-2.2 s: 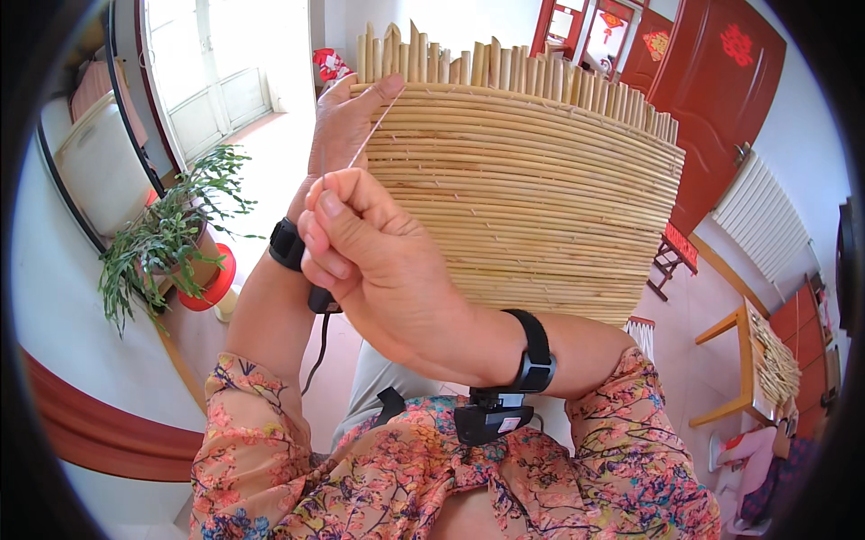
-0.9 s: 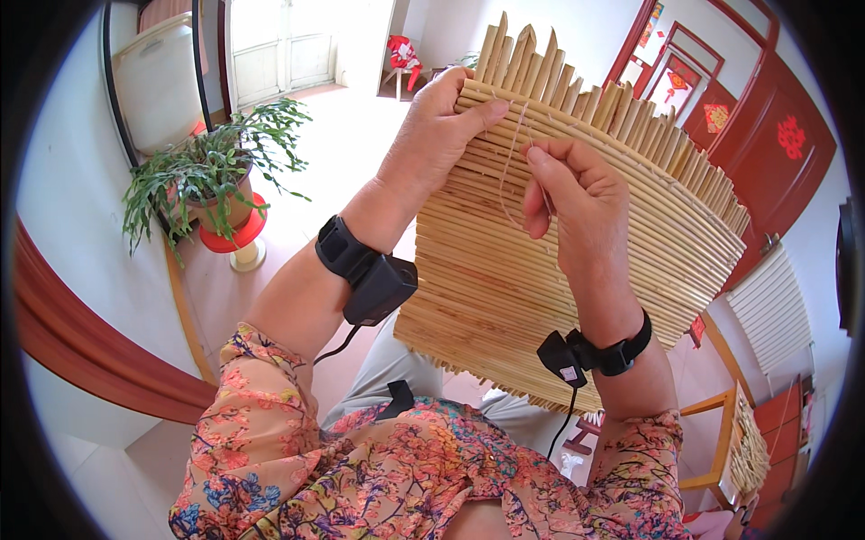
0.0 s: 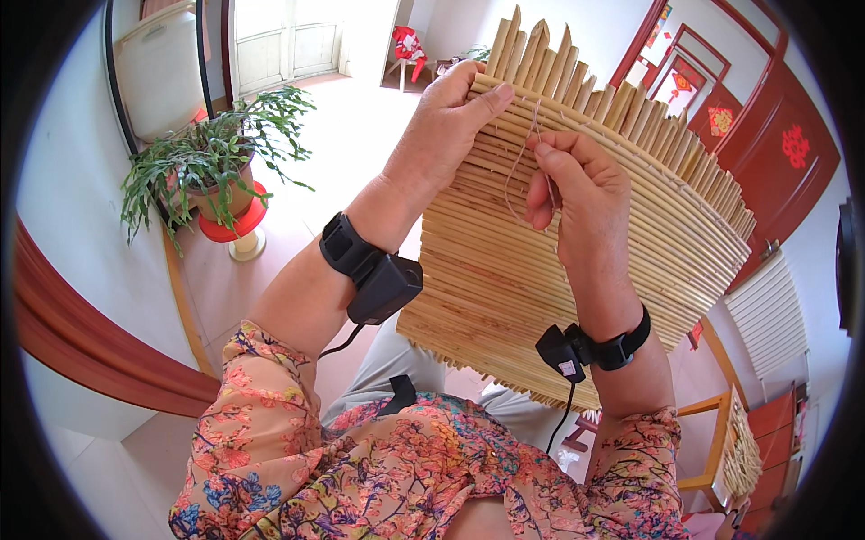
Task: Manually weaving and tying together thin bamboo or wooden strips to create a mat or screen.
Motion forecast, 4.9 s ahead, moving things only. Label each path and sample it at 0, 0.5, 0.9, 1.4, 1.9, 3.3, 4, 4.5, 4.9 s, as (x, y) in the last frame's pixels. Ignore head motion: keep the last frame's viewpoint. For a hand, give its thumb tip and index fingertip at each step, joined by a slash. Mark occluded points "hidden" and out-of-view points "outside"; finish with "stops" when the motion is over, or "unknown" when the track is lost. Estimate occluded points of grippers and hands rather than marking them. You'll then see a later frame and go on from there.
woven reed stalk mat: (557, 240) (560, 233) (572, 192) (561, 251) (524, 321) (532, 327) (530, 328) (535, 326) (550, 323)
white string with needle: (511, 173) (518, 169) (545, 161) (542, 275) hidden (512, 350) (511, 363) (522, 355) (539, 324)
left hand: (509, 83)/(505, 85) (528, 74)/(520, 77) (548, 74)/(521, 60) (545, 237)/(536, 221) (505, 347)/(521, 340) (499, 367)/(519, 338) (506, 367)/(519, 342) (514, 359)/(525, 336) (531, 343)/(544, 321)
right hand: (547, 143)/(532, 146) (564, 136)/(539, 135) (598, 142)/(567, 120) (560, 277)/(545, 263) (518, 387)/(511, 379) (498, 402)/(501, 374) (491, 414)/(484, 391) (510, 412)/(517, 377) (580, 379)/(583, 368)

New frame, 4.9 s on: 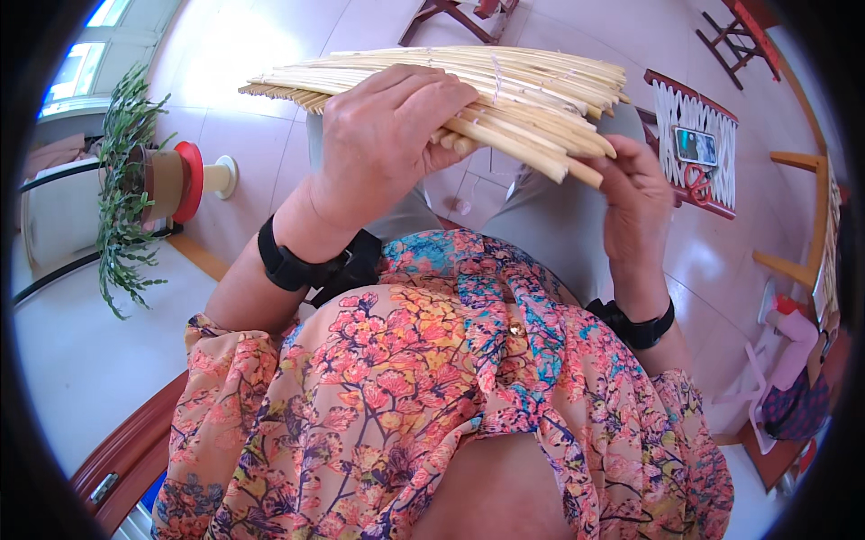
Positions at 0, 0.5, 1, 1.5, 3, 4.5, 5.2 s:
woven reed stalk mat: (487, 88) (478, 90) (469, 88) (464, 90) (449, 99) (379, 120) (372, 131)
white string with needle: (496, 81) (501, 99) (499, 108) (500, 120) (514, 144) (351, 171) (312, 199)
left hand: (471, 134)/(468, 92) (463, 150)/(469, 109) (461, 155)/(473, 115) (461, 164)/(470, 123) (476, 200)/(471, 143) (333, 191)/(335, 175) (318, 198)/(318, 179)
right hand: (602, 156)/(603, 136) (500, 164)/(486, 152) (490, 181)/(475, 176) (518, 171)/(485, 149) (512, 203)/(500, 176) (534, 268)/(506, 237) (529, 164)/(498, 114)

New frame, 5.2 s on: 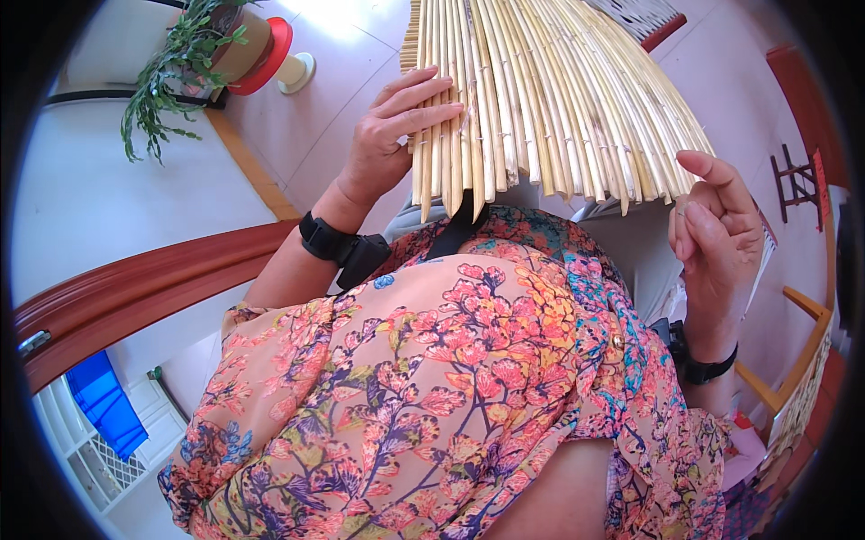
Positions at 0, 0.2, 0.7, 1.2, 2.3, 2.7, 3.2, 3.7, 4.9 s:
woven reed stalk mat: (541, 94) (544, 94) (544, 84) (529, 87) (505, 61) (494, 62) (504, 69) (495, 84) (596, 110)
white string with needle: (468, 119) (468, 119) (468, 119) hidden (464, 138) (454, 151) (456, 159) hidden (628, 128)
left hand: (443, 124)/(464, 105) (441, 124)/(463, 105) (426, 127)/(451, 107) (414, 126)/(419, 122) (473, 176)/(480, 139) (466, 181)/(475, 150) (474, 186)/(476, 154) (470, 171)/(476, 149) (612, 125)/(602, 160)
right hand: (697, 198)/(681, 150) (688, 206)/(687, 118) (646, 200)/(639, 110) (613, 181)/(600, 142) (488, 130)/(481, 121) (470, 150)/(469, 141) (473, 163)/(475, 149) (517, 95)/(502, 58) (602, 148)/(596, 140)

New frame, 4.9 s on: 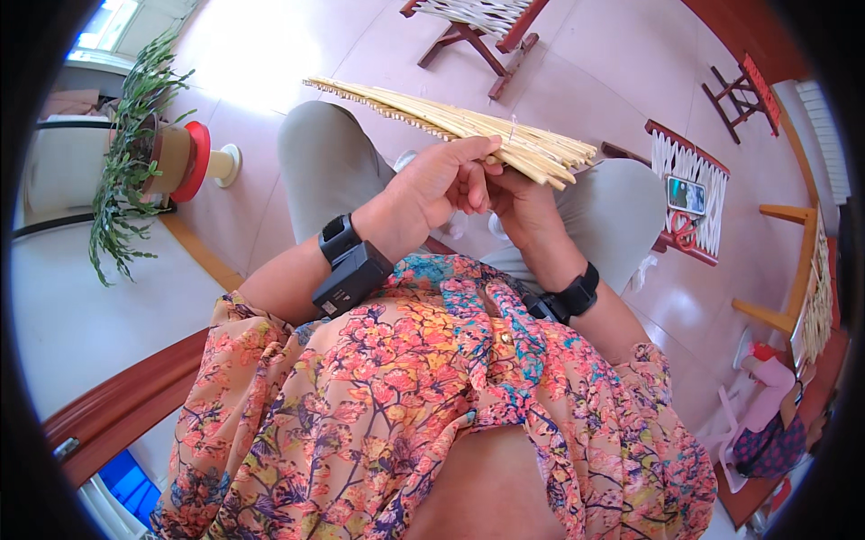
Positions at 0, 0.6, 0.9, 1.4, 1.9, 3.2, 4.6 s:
woven reed stalk mat: (473, 128) (495, 147) (502, 149) (506, 152) (506, 153) (451, 142) (376, 143)
white string with needle: (512, 130) (527, 171) (534, 175) (547, 182) (550, 185) (474, 126) (403, 180)
left hand: (493, 135)/(495, 171) (465, 188)/(504, 159) (476, 174)/(508, 161) (495, 183)/(530, 169) (502, 189)/(535, 175) (403, 139)/(442, 131) (365, 175)/(380, 170)
right hand: (497, 159)/(490, 153) (523, 194)/(514, 192) (532, 195)/(521, 193) (547, 200)/(537, 199) (547, 202)/(534, 204) (609, 191)/(594, 190) (401, 193)/(401, 189)

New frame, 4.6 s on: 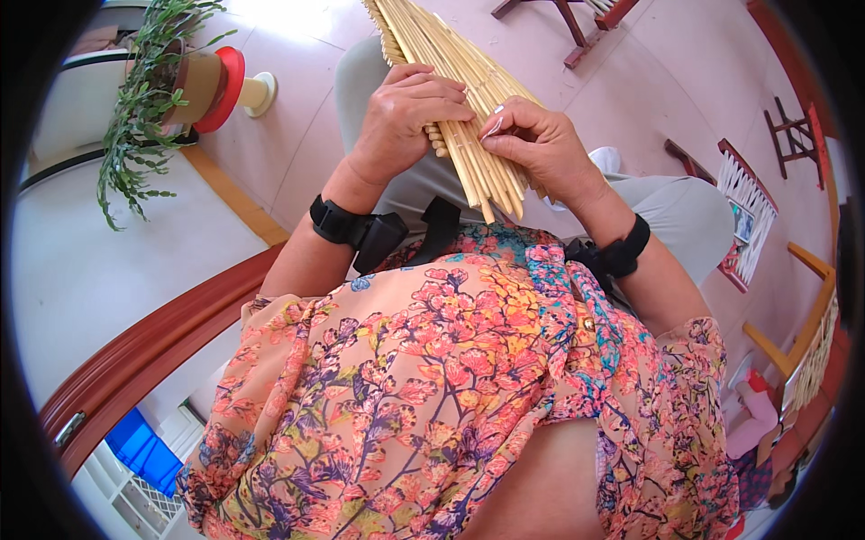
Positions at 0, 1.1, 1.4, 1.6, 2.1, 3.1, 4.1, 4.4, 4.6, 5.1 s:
woven reed stalk mat: (466, 81) (470, 83) (473, 86) (462, 72) (467, 110) (456, 94) (453, 96) (459, 94) (469, 117) (475, 123)
white string with needle: (489, 127) (487, 132) (495, 130) (488, 142) (457, 165) (441, 146) (433, 141) (436, 134) (481, 95) (513, 152)
left hand: (446, 112)/(465, 111) (426, 114)/(459, 109) (458, 125)/(469, 108) (476, 143)/(462, 124) (434, 127)/(436, 121) (433, 125)/(429, 120) (428, 118)/(428, 116) (431, 117)/(427, 115) (435, 144)/(431, 144) (441, 146)/(439, 146)
right hand: (485, 141)/(484, 136) (491, 139)/(488, 132) (499, 134)/(493, 123) (496, 135)/(488, 124) (499, 161)/(482, 132) (442, 147)/(441, 140) (440, 145)/(441, 141) (452, 120)/(453, 123) (550, 14)/(544, 24) (576, 81)/(568, 94)

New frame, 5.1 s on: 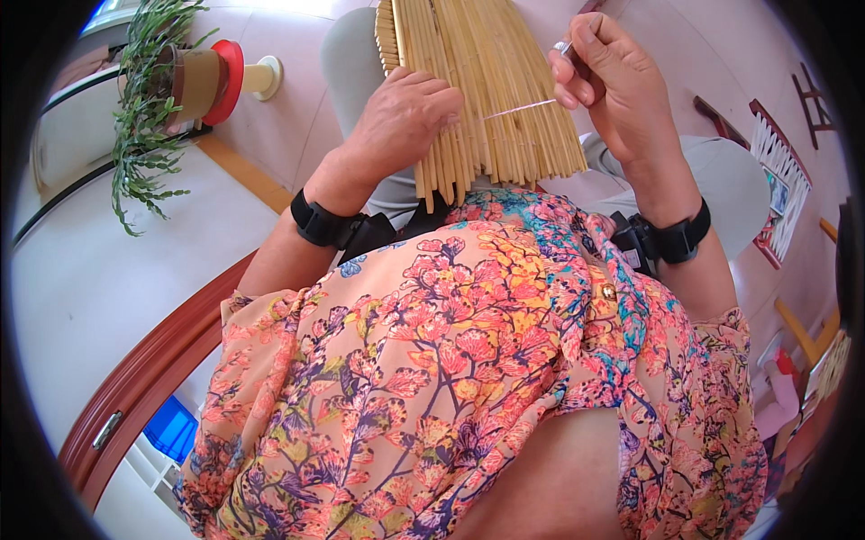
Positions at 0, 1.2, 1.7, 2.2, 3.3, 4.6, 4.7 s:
woven reed stalk mat: (480, 81) (479, 76) (479, 75) (470, 74) (388, 33) outside outside
white string with needle: (520, 109) (463, 137) (467, 143) (477, 139) (477, 61) (609, 58) (607, 61)
left hand: (445, 109)/(442, 108) (436, 92)/(438, 83) (433, 93)/(436, 84) (390, 28)/(349, 5) (307, 10)/(325, 2) (528, 22)/(520, 19) (528, 23)/(520, 20)
right hand: (584, 27)/(576, 42) (472, 120)/(468, 121) (467, 125)/(463, 119) (499, 102)/(496, 102) (614, 17)/(608, 8) (624, 9)/(621, 7) (614, 13)/(612, 12)

